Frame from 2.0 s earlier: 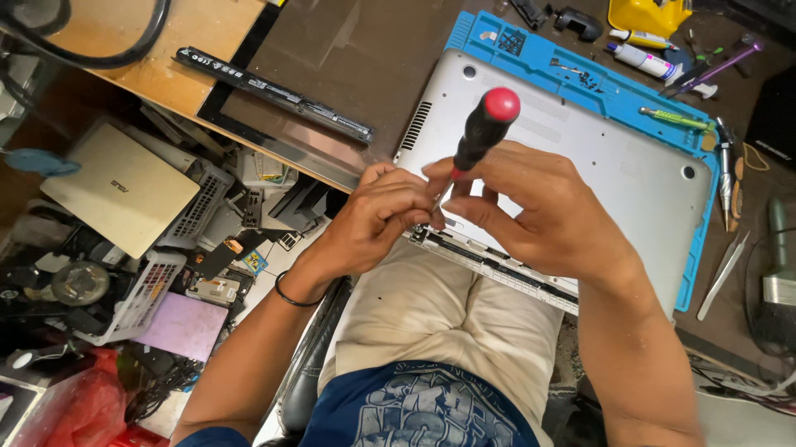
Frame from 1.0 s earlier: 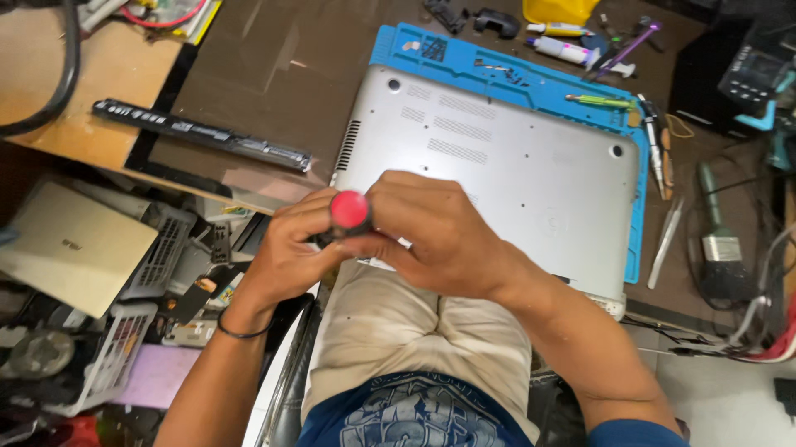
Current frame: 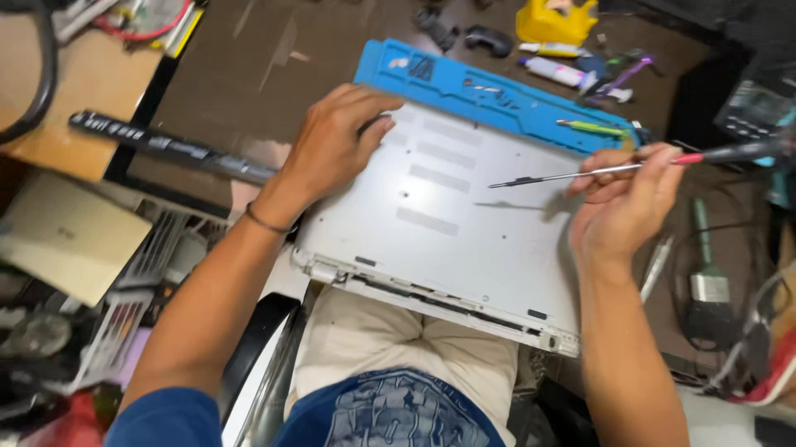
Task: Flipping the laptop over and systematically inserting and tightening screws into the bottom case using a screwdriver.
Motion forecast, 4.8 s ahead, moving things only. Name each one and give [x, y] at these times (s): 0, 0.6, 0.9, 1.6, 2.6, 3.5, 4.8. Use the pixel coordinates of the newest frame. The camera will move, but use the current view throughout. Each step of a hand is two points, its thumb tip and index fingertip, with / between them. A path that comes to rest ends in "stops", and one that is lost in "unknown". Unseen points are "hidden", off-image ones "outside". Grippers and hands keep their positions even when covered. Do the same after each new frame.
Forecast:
screwdriver with black and red handle: [672, 161] [615, 185] [609, 171] [597, 216] [592, 215] outside [702, 263]
left hand: [390, 127]/[400, 111] [391, 131]/[401, 124] [388, 131]/[400, 125] [385, 132]/[397, 125] [380, 133]/[394, 125] [389, 121]/[400, 122] [393, 125]/[406, 127]
right hand: [675, 163]/[645, 164] [657, 194]/[616, 185] [654, 197]/[617, 167] [590, 210]/[599, 187] [586, 214]/[598, 196] outside [733, 270]/[680, 245]

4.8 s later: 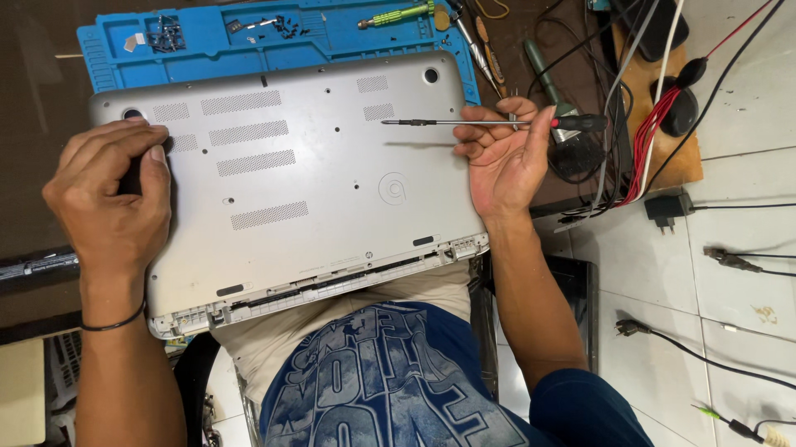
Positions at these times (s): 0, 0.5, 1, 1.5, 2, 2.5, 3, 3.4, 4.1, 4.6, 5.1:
screwdriver with black and red handle: [529, 123] [515, 123] [515, 118] [575, 133] [548, 108] outside outside [462, 5] [467, 6] [356, 177] [446, 27]
left hand: [149, 151]/[167, 143] [149, 147]/[159, 140] [144, 126]/[159, 123] [152, 143]/[162, 134] [151, 139]/[159, 133] [145, 147]/[155, 133] [173, 119]/[176, 105] outside outside [192, 136]/[182, 122] [248, 142]/[224, 105]
right hand: [553, 118]/[506, 115] [521, 121]/[507, 110] [504, 120]/[510, 107] [555, 136]/[563, 119] [509, 112]/[527, 98] outside outside outside outside [309, 161]/[299, 157] [403, 55]/[389, 39]

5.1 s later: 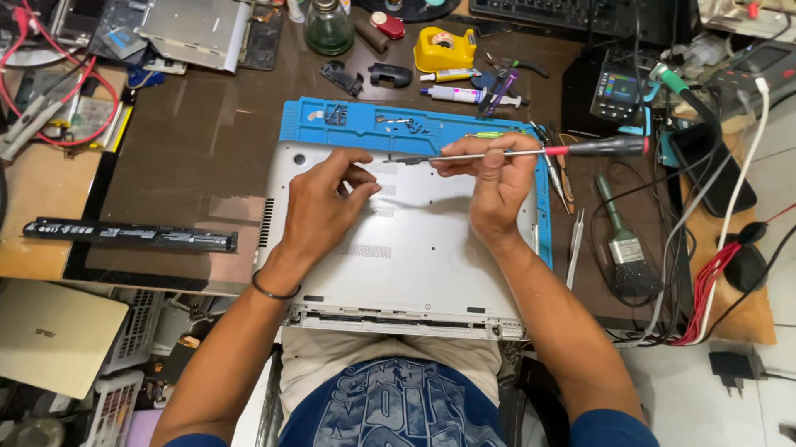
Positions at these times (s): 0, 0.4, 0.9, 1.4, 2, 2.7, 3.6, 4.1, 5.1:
screwdriver with black and red handle: [537, 151] [519, 170] [512, 172] [520, 172] [507, 178] [610, 191] [683, 376] [653, 370] [624, 356]
left hand: [374, 194]/[371, 166] [374, 187]/[368, 134] [377, 190]/[373, 138] [377, 188]/[367, 136] [376, 191]/[370, 142] [407, 238]/[405, 180] [418, 243]/[422, 232] [416, 244]/[422, 233] [657, 354]/[664, 350]
right hand: [504, 162]/[494, 151] [484, 179]/[479, 169] [473, 180]/[473, 172] [485, 181]/[480, 173] [474, 186]/[469, 177] [529, 212]/[544, 187] [614, 358]/[627, 350] [591, 350]/[588, 344] [576, 358]/[575, 344]

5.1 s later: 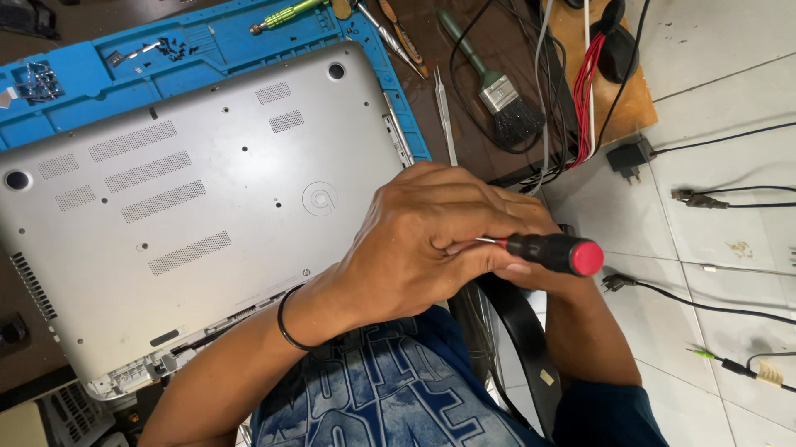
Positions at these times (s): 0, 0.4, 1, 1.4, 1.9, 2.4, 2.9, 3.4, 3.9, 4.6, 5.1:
screwdriver with black and red handle: [510, 245] [520, 248] [571, 246] [546, 143] [199, 7] [207, 22] [234, 94] [235, 120] [174, 183] [60, 335] [7, 408]
left hand: [524, 258]/[536, 242] [580, 304]/[570, 232] [554, 241]/[613, 226] [292, 255]/[273, 208] [164, 296]/[150, 271] [84, 263]/[35, 238] [57, 246]/[51, 240] [54, 262]/[50, 253] [119, 312]/[120, 306] [78, 423]/[57, 410] [90, 418]/[56, 408]
right hand: [476, 254]/[473, 237] [477, 266]/[462, 205] [513, 259]/[510, 220] [418, 149]/[407, 136] [136, 51]/[138, 57] [129, 86]/[133, 92] [167, 150]/[165, 152] [167, 176]/[168, 175] [137, 271]/[126, 246] [63, 399]/[47, 396] outside

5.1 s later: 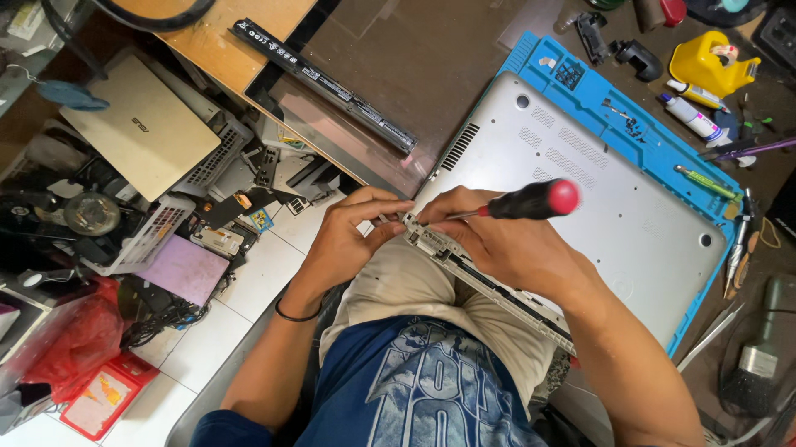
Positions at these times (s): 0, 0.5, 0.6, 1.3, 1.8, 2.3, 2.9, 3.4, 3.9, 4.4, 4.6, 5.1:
screwdriver with black and red handle: [488, 211] [457, 202] [460, 195] [455, 213] [470, 225] [493, 241] [690, 232] [626, 270] [620, 267] stops
long black laptop battery: [323, 87] [323, 87] [323, 87] [323, 87] [323, 87] [323, 87] [323, 87] [330, 86] [364, 68] [371, 71] stops
black plastic hinge cover: [590, 37] [590, 37] [590, 37] [590, 37] [590, 37] [590, 37] [590, 37] [590, 37] [590, 37] [601, 43] [598, 42] [629, 63]
left hand: [407, 236]/[414, 214] [434, 233]/[423, 229] [430, 231]/[430, 234] [442, 232]/[419, 228] [435, 226]/[406, 236] [441, 237]/[427, 242] [378, 144]/[382, 125] [359, 128]/[372, 104] [400, 107]/[413, 74] [606, 60]/[643, 31] [609, 73]/[616, 41] [623, 68]/[651, 40]
right hand: [433, 227]/[434, 218] [417, 235]/[429, 217] [435, 229]/[422, 219] [428, 233]/[438, 226] [483, 259]/[461, 233] [477, 288]/[499, 235] [706, 247]/[684, 206] [584, 242]/[581, 214] [570, 246]/[565, 218] [566, 244]/[572, 220] [568, 242]/[572, 220] [565, 243]/[582, 218]

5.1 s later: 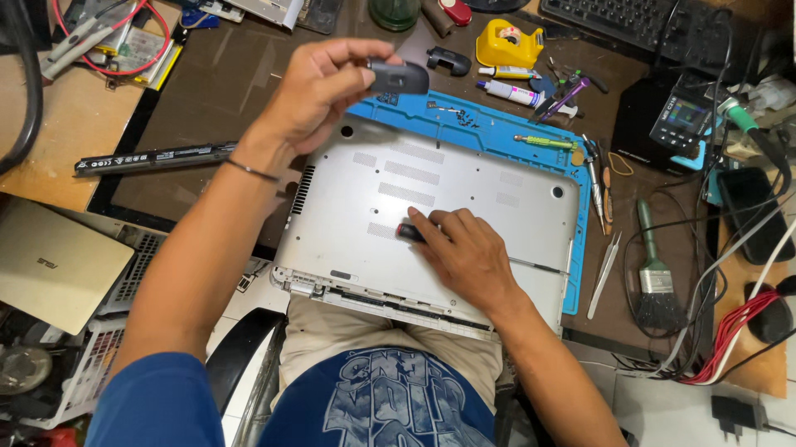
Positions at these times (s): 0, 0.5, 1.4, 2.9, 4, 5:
black plastic hinge cover: [398, 77] [455, 231] [540, 343] [543, 353] [307, 300] [303, 279]
left hand: [374, 87]/[390, 57] [431, 238]/[451, 208] [524, 353]/[530, 334] [531, 359]/[546, 339] [282, 298]/[255, 238] [293, 272]/[303, 282]
right hand: [418, 243]/[414, 218] [463, 248]/[466, 222] [560, 355]/[557, 337] [542, 379]/[555, 369] [315, 324]/[329, 295] [317, 303]/[308, 293]

